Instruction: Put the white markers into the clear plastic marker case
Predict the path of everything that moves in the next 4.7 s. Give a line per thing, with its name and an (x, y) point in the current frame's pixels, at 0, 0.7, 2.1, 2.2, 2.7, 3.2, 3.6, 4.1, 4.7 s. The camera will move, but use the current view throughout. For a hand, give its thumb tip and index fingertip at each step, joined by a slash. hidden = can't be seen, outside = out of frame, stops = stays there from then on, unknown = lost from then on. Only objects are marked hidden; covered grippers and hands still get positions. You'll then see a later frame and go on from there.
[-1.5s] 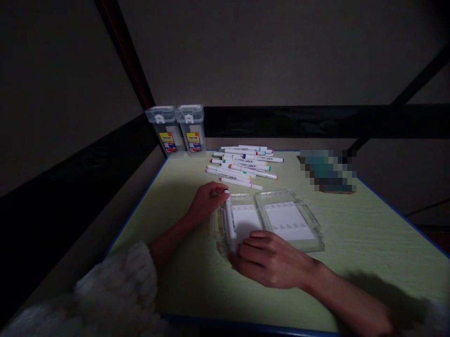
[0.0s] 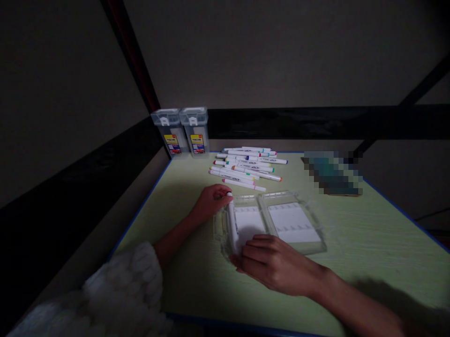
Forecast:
white marker with black ends: (233, 225) (232, 224) (245, 271) (238, 270) (272, 178) (302, 165) (308, 174) (313, 184) (316, 183)
left hand: (231, 198)/(231, 193) (231, 196)/(232, 191) (242, 204)/(246, 208) (238, 199)/(241, 203) (225, 191)/(227, 190) (225, 199)/(228, 198) (219, 199)/(224, 197) stops
right hand: (239, 265)/(232, 261) (239, 263)/(235, 262) (252, 240)/(246, 239) (255, 233)/(249, 231) (285, 193)/(282, 189) (311, 185)/(311, 184) (315, 192)/(317, 197) (318, 197)/(322, 199) (322, 193)/(323, 194)

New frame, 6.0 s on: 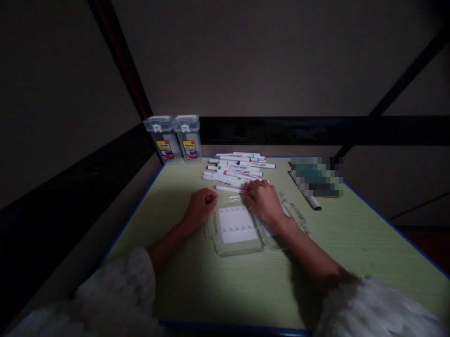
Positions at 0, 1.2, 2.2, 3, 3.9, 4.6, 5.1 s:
right hand: (247, 191)/(248, 193) (244, 194)/(244, 194) (243, 194)/(244, 196) (241, 195)/(242, 196) (240, 196)/(239, 196) (246, 193)/(242, 192) (254, 190)/(250, 187)

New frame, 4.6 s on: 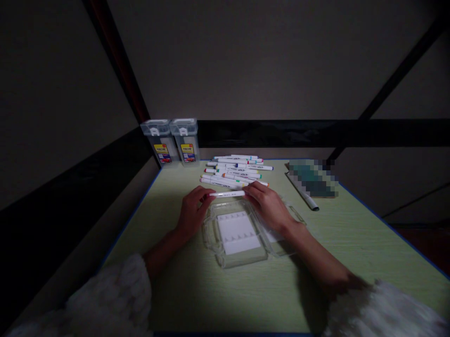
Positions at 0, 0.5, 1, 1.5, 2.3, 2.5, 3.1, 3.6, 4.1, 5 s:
white marker with bright pink ends: (231, 194) (234, 195) (238, 198) (239, 196) (233, 215) (232, 222) (226, 219) (225, 218) (225, 222) (225, 238)
left hand: (214, 196)/(216, 196) (219, 202)/(221, 200) (227, 214)/(228, 203) (233, 223)/(233, 202) (222, 197)/(219, 185) (222, 198)/(220, 188) (215, 193)/(213, 188) (216, 194)/(214, 190) (219, 196)/(214, 195) (220, 208)/(217, 210)
right hand: (245, 196)/(241, 195) (253, 193)/(250, 190) (247, 191)/(250, 174) (238, 196)/(242, 187) (230, 213)/(223, 208) (227, 217)/(222, 213) (231, 225)/(238, 225) (237, 254)/(242, 244) (231, 257)/(242, 250) (231, 275)/(248, 264)

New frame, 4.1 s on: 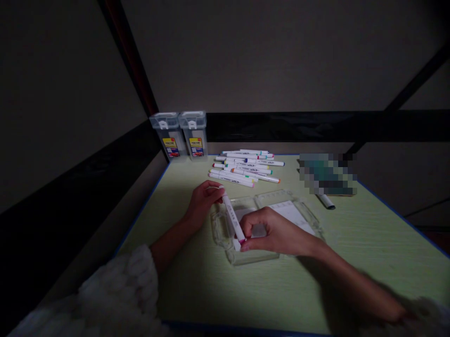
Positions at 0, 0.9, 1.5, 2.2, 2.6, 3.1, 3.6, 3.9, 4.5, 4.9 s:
white marker with bright pink ends: (233, 216) (233, 232) stops
left hand: (227, 190)/(222, 189) (227, 202)/(224, 204) (226, 206)/(224, 207) (227, 207)/(225, 208) (227, 207)/(225, 208) (227, 208)/(225, 207) (227, 207)/(225, 206) (227, 208)/(225, 202) stops
right hand: (238, 251)/(250, 245) (238, 269)/(256, 259) (239, 268)/(257, 260) (238, 270)/(260, 260) (238, 270)/(259, 261) (237, 263)/(255, 259) (237, 263)/(253, 261) stops

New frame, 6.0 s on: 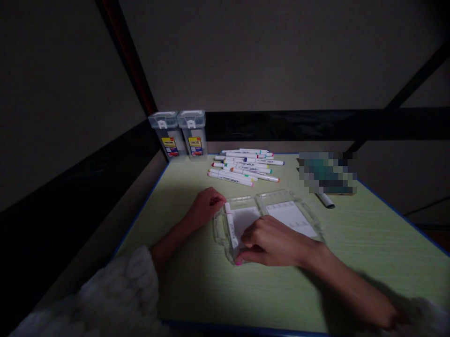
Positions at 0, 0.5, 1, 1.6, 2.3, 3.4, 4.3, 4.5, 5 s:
white marker with light pink ends: (231, 179) (231, 179) (231, 179) (231, 179) (229, 182) (231, 180) (241, 177) (244, 175) (249, 178)
left hand: (223, 202)/(225, 205) (219, 197)/(223, 200) (219, 197)/(223, 201) (217, 193)/(220, 192) (209, 190)/(209, 178) (209, 189)/(212, 178) (219, 188)/(217, 182) (221, 190)/(219, 185) (226, 195)/(224, 189)
right hand: (238, 261)/(255, 257) (251, 207)/(249, 202) (248, 203)/(246, 188) (250, 201)/(248, 193) (250, 200)/(247, 195) (255, 197)/(249, 185) (270, 181)/(267, 165) (272, 178)/(273, 161) (275, 178)/(277, 160)

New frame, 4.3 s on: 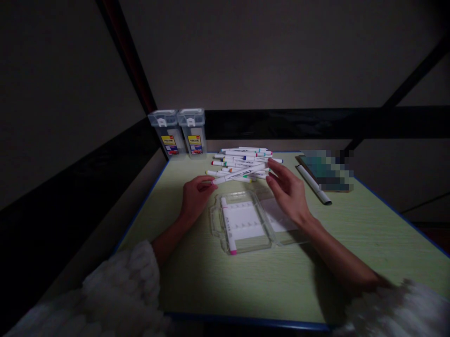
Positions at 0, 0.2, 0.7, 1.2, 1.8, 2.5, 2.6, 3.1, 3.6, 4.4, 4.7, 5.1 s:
white marker with light pink ends: (240, 174) (243, 173) (247, 175) (250, 179) (251, 192) (245, 202) (244, 208) (238, 221) (236, 223) stops
left hand: (218, 186)/(216, 180) (220, 187)/(218, 183) (225, 192)/(223, 186) (231, 201)/(231, 190) (245, 222)/(245, 200) (247, 230)/(245, 209) (240, 210)/(240, 205) (225, 193)/(225, 186) (228, 195)/(228, 191) stops
right hand: (268, 178)/(266, 162) (270, 175)/(271, 159) (273, 175)/(275, 157) (272, 176)/(274, 157) (258, 183)/(258, 170) (243, 197)/(252, 181) (239, 203)/(249, 188) (231, 215)/(242, 206) (231, 215)/(238, 213) (226, 215)/(241, 222) (228, 214)/(240, 221) (231, 216)/(240, 222)

